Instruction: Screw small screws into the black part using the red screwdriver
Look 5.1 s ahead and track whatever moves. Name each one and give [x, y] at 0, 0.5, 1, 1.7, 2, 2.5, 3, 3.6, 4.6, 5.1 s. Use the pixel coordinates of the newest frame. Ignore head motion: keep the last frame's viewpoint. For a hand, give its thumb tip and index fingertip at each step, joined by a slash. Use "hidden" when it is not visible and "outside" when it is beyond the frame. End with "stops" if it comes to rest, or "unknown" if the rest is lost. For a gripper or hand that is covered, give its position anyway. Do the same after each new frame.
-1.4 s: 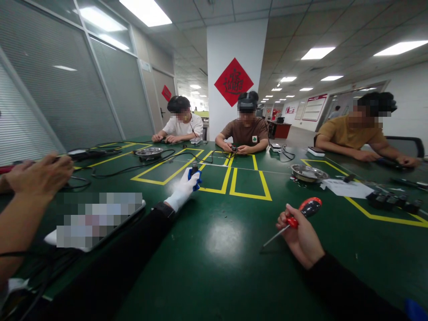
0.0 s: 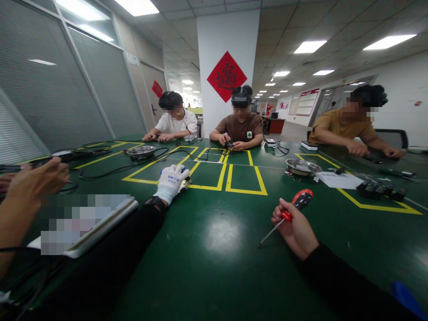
red and black screwdriver: [293, 210] [294, 209] [304, 210] [301, 210] [301, 209] [303, 208] [329, 210] [284, 202] [262, 208] [282, 201]
black plastic part: [200, 185] [220, 190] [258, 218] [255, 222] stops
left hand: [182, 179]/[189, 174] [227, 193]/[222, 185] [266, 231]/[263, 213] [231, 183]/[232, 178] [214, 187]/[216, 183] [195, 181]/[197, 179] [222, 196]/[223, 184] [223, 202]/[225, 192] unknown
right hand: [281, 199]/[284, 210] [282, 199]/[285, 210] [290, 200]/[295, 211] [289, 199]/[293, 208] [288, 199]/[293, 209] [289, 199]/[293, 208] [330, 199]/[318, 205] [280, 197]/[276, 197] [268, 204]/[266, 201] [290, 197]/[289, 201]

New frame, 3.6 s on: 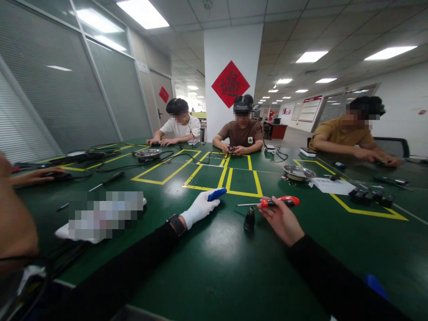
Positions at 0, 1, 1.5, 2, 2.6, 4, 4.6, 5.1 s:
red and black screwdriver: [274, 202] [254, 207] [273, 202] [274, 204] [276, 203] [270, 203] [271, 203] [267, 199]
right hand: [271, 198]/[268, 198] [260, 204]/[259, 202] [280, 198]/[280, 202] [282, 200]/[281, 202] [284, 199]/[282, 200] [274, 205]/[277, 199] [275, 204]/[278, 199] [269, 202]/[271, 197]

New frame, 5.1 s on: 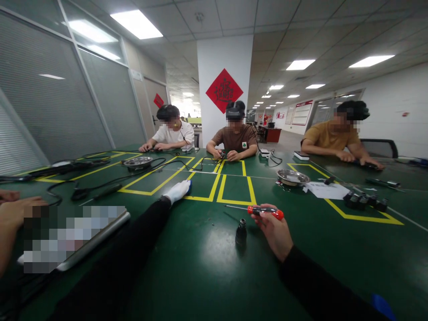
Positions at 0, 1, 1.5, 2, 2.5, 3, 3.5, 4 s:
left hand: [189, 186]/[190, 183] [229, 231]/[226, 213] [220, 212]/[222, 214] unknown
right hand: [260, 214]/[262, 207] [267, 217]/[271, 211] stops

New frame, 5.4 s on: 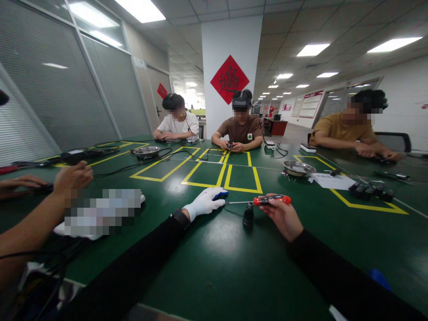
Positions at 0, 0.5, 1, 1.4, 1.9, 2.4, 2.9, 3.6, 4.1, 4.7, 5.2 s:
red and black screwdriver: [263, 201] [268, 199] [270, 194] [261, 217] [260, 207] stops
left hand: [225, 201]/[227, 193] [226, 189]/[230, 195] [226, 191]/[227, 190] [224, 189]/[223, 188] [239, 199]/[240, 214] [250, 213]/[243, 226] [252, 220]/[247, 229] [248, 217]/[252, 222] [251, 210]/[252, 220] [251, 209]/[250, 220] [256, 225]/[252, 195]
right hand: [270, 200]/[269, 196] [274, 198]/[273, 195] [271, 201]/[272, 192] [275, 225]/[257, 223] [259, 215]/[252, 211] [253, 221]/[253, 221] [253, 228]/[247, 224] [253, 225]/[250, 225] [259, 216]/[256, 218] stops

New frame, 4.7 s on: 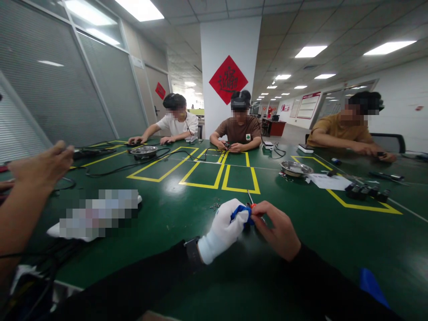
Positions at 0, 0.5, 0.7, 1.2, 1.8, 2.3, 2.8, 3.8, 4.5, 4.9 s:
red and black screwdriver: [254, 209] [254, 209] [254, 209] [254, 209] [254, 209] [254, 209] [254, 209] [301, 187] [286, 203] [290, 203]
left hand: [248, 210]/[247, 220] [253, 225]/[249, 196] [250, 225]/[251, 203] [248, 225]/[255, 207] [248, 226]/[253, 207] [249, 227]/[254, 207] [248, 223]/[252, 204] [253, 228]/[248, 192] [251, 227]/[255, 212] [252, 226]/[255, 212]
right hand: [254, 217]/[252, 217] [256, 216]/[255, 217] [254, 217]/[252, 219] [252, 219]/[249, 221] [252, 220]/[248, 222] [251, 221]/[250, 223] [265, 211]/[254, 210] [286, 194]/[282, 189] [270, 211]/[264, 206] [270, 210]/[266, 204]

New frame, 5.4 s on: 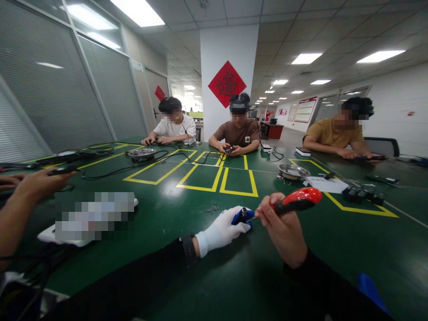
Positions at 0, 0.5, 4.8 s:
red and black screwdriver: [289, 204] [287, 206] [253, 234]

